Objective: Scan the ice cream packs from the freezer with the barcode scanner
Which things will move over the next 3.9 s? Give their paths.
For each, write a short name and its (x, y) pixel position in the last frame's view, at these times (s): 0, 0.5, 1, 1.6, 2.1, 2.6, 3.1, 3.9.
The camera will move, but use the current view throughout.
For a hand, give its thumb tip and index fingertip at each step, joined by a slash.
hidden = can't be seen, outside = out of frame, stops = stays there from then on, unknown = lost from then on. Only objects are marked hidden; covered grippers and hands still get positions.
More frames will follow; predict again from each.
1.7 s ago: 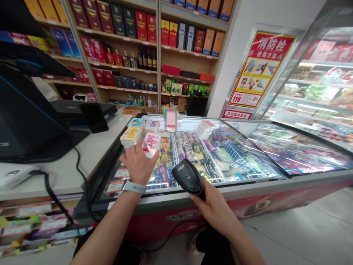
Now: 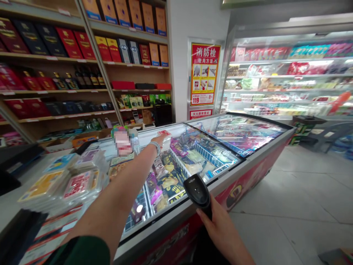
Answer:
black barcode scanner: (197, 192) (186, 195) (154, 208) (153, 208) (156, 206) (150, 210) (152, 209) (175, 199)
red-label ice cream pack: (164, 134) (152, 147) (132, 180) (132, 179) (125, 176) (78, 186) (76, 185) (77, 180)
left hand: (165, 134)/(163, 140) (146, 150)/(148, 154) (118, 186)/(122, 182) (118, 186)/(122, 182) (110, 188)/(115, 185) (63, 196)/(69, 202) (66, 198)/(83, 200) (148, 158)/(146, 165)
right hand: (201, 209)/(199, 197) (191, 212)/(188, 201) (161, 229)/(159, 215) (160, 227)/(157, 215) (161, 226)/(160, 215) (156, 230)/(154, 216) (158, 230)/(156, 217) (180, 217)/(177, 204)

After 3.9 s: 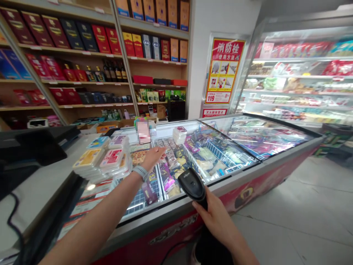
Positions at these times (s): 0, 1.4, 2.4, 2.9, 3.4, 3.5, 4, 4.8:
black barcode scanner: (192, 185) (190, 189) (176, 186) (180, 187) (178, 190) (177, 190) (179, 190) (206, 185)
purple-label ice cream pack: (180, 130) (153, 160) (152, 163) (156, 160) (111, 152) (113, 153) (109, 158) (110, 156)
left hand: (168, 147)/(165, 153) (155, 173)/(154, 172) (151, 174)/(149, 176) (148, 163)/(147, 169) (103, 157)/(104, 161) (103, 158)/(104, 157) (108, 163)/(98, 156) (177, 141)/(172, 140)
right hand: (197, 202)/(193, 190) (194, 206)/(191, 192) (180, 201)/(177, 191) (182, 203)/(181, 194) (181, 205)/(180, 195) (181, 206)/(179, 194) (183, 206)/(181, 194) (210, 201)/(205, 189)

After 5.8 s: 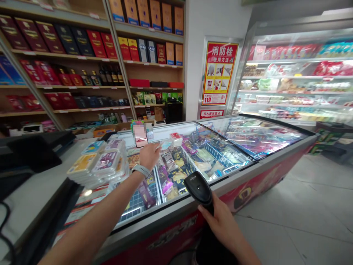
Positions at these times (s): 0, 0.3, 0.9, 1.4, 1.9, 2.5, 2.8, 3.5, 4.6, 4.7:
black barcode scanner: (199, 189) (180, 190) (171, 187) (171, 186) (168, 191) (170, 193) (170, 194) (205, 188) (170, 189) (163, 192)
blue-label ice cream pack: (164, 145) (155, 160) (153, 162) (153, 162) (88, 148) (90, 145) stops
red-label ice cream pack: (175, 136) (175, 136) (175, 136) (175, 136) (175, 136) (175, 136) (175, 136) (175, 136) (146, 167) (143, 170)
left hand: (162, 148)/(163, 148) (149, 167)/(150, 168) (146, 170)/(147, 170) (145, 169)/(146, 169) (76, 161)/(74, 156) (83, 150)/(84, 150) (90, 148)/(92, 146) (177, 139)/(170, 140) (136, 171)/(138, 169) (133, 174)/(135, 171)
right hand: (202, 205)/(199, 194) (183, 206)/(181, 195) (173, 202)/(173, 194) (172, 203)/(173, 195) (169, 207)/(169, 197) (172, 209)/(171, 200) (172, 210)/(171, 199) (207, 203)/(204, 191) (174, 206)/(172, 194) (168, 208)/(166, 197)

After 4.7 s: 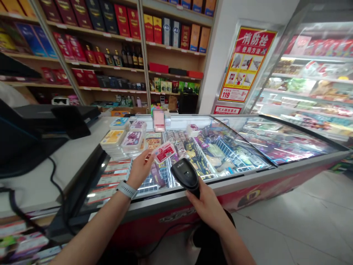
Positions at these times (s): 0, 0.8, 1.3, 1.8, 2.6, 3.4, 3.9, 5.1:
black barcode scanner: (185, 175) (184, 177) (188, 176) (193, 176) (217, 170) (223, 174) (216, 174) (189, 161)
red-label ice cream pack: (164, 152) (163, 151) (136, 113) (137, 123) stops
purple-label ice cream pack: (194, 127) (194, 127) (194, 127) (194, 127) (194, 127) (193, 127) (184, 135) (171, 139)
left hand: (156, 154)/(157, 152) (152, 154)/(153, 151) (133, 119)/(133, 118) (143, 125)/(138, 125) (193, 129)/(190, 134) (199, 133)/(197, 132) (181, 136)/(180, 138) (165, 143)/(166, 143)
right hand: (189, 190)/(187, 180) (187, 193)/(185, 180) (191, 192)/(189, 181) (197, 193)/(195, 182) (218, 184)/(216, 175) (224, 187)/(221, 179) (217, 187)/(214, 179) (191, 175)/(190, 167)

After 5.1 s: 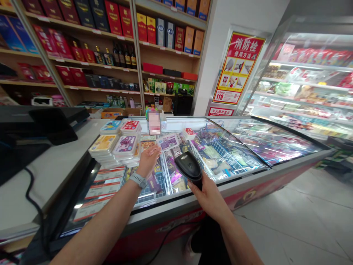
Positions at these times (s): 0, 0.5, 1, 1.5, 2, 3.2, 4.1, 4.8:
black barcode scanner: (188, 167) (190, 171) (184, 176) (184, 177) (197, 173) (212, 175) (189, 165) (190, 168)
purple-label ice cream pack: (168, 143) (163, 133) (103, 136) (104, 140) stops
red-label ice cream pack: (190, 132) (190, 132) (190, 132) (190, 132) (190, 132) (180, 139) (171, 141) (173, 143)
left hand: (162, 148)/(163, 148) (154, 143)/(154, 138) (90, 147)/(92, 139) (93, 155)/(101, 144) (170, 153)/(172, 147) (180, 141)/(180, 142) (166, 147)/(169, 147) (167, 148)/(170, 147)
right hand: (191, 182)/(189, 174) (193, 186)/(191, 179) (187, 190)/(185, 182) (187, 192)/(185, 183) (199, 189)/(198, 181) (213, 189)/(211, 181) (191, 180)/(190, 174) (192, 182)/(191, 176)

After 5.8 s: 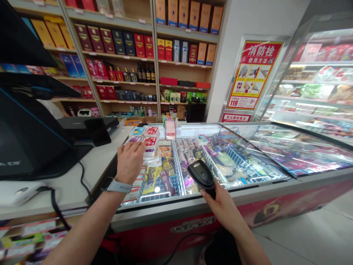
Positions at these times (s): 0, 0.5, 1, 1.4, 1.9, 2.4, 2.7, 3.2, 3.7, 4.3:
black barcode scanner: (201, 176) (202, 176) (215, 176) (231, 179) (226, 180) (209, 177) (200, 174) stops
blue-label ice cream pack: (203, 138) (203, 138) (203, 138) (201, 139) (197, 142) (183, 152) stops
left hand: (144, 150)/(148, 143) (149, 152)/(151, 145) (194, 157)/(195, 151) (207, 145)/(205, 139) (199, 147)/(198, 146) (181, 156)/(179, 155) stops
right hand: (204, 189)/(203, 184) (204, 189)/(203, 185) (218, 190)/(216, 183) (233, 192)/(231, 183) (228, 193)/(226, 184) (212, 192)/(210, 185) (203, 187)/(202, 182) (201, 186)/(201, 182) (201, 184)/(201, 177) (201, 185)/(202, 181)

